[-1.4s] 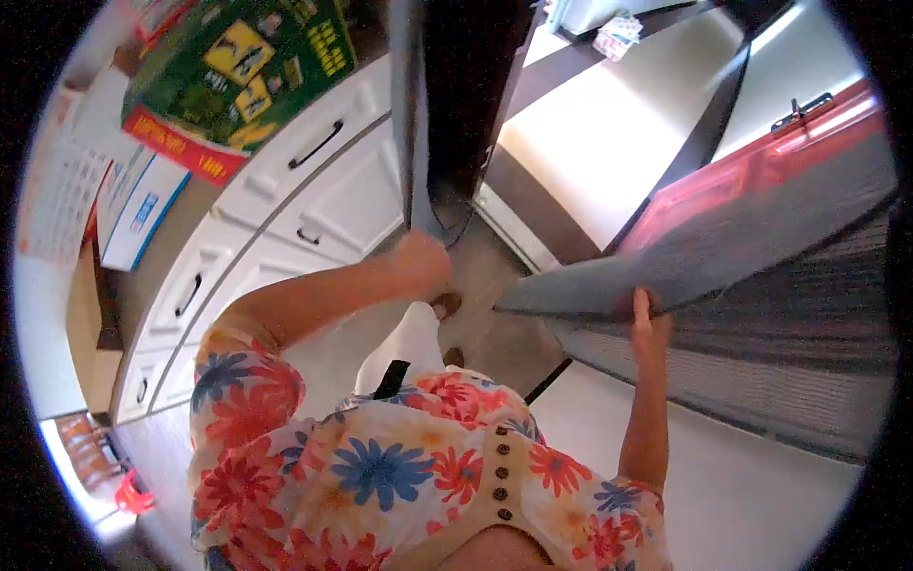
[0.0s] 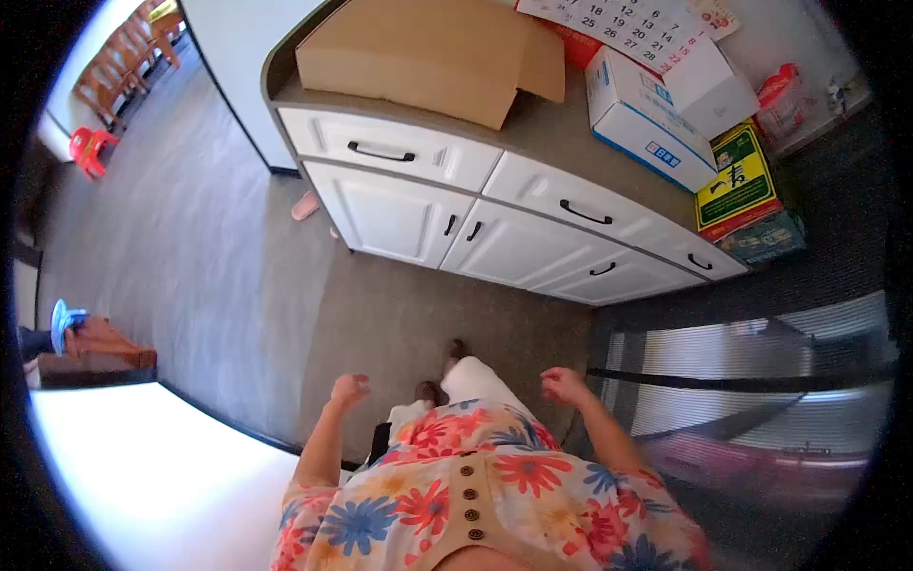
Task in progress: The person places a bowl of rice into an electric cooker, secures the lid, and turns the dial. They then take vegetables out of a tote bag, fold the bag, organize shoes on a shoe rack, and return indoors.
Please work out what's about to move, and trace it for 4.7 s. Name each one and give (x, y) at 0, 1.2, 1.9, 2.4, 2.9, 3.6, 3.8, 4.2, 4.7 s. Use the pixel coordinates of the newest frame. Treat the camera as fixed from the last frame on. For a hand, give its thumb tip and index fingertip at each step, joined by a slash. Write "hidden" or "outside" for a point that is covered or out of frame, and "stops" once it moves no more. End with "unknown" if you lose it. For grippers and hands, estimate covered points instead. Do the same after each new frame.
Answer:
left hand: (368, 391)/(365, 382) (168, 254)/(171, 253) (147, 252)/(151, 254) (140, 164)/(142, 166) (140, 148)/(142, 151) (151, 117)/(152, 120) (150, 117)/(151, 122) (146, 119)/(148, 124) (146, 109)/(148, 112)
right hand: (543, 385)/(542, 380) (250, 191)/(255, 195) (204, 128)/(209, 131) (191, 102)/(195, 106) (201, 66)/(205, 69) (210, 38)/(212, 41) (208, 40)/(210, 43) stops

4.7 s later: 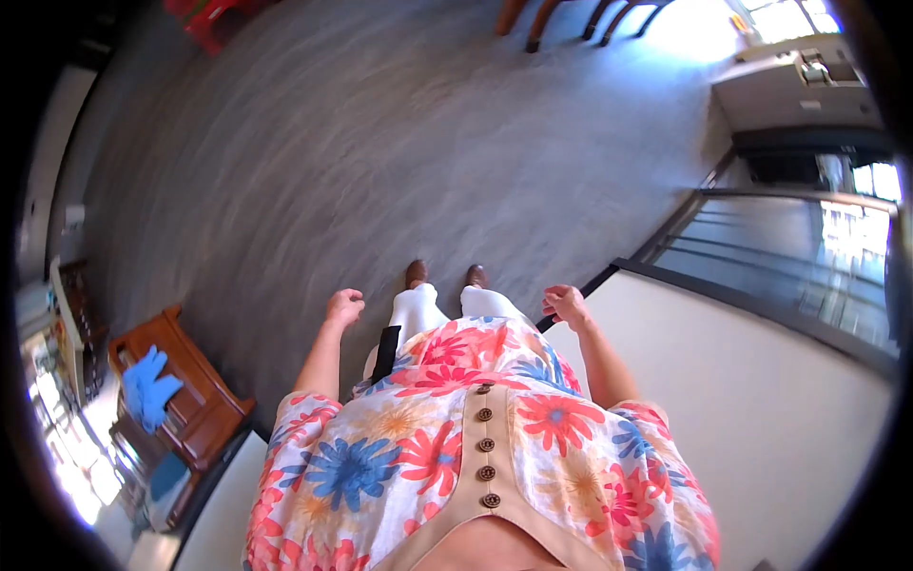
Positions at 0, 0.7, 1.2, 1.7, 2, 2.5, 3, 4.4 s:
left hand: (360, 305)/(360, 297) (491, 230)/(487, 223) (541, 173)/(536, 170) (653, 95)/(648, 94) (684, 105)/(679, 104) (700, 73)/(695, 74) (736, 101)/(734, 102) (724, 174)/(723, 174)
right hand: (548, 294)/(545, 293) (648, 289)/(642, 288) (680, 251)/(675, 251) (710, 228)/(704, 230) (748, 211)/(744, 212) (751, 158)/(748, 160) (762, 145)/(757, 150) (754, 160)/(752, 167)

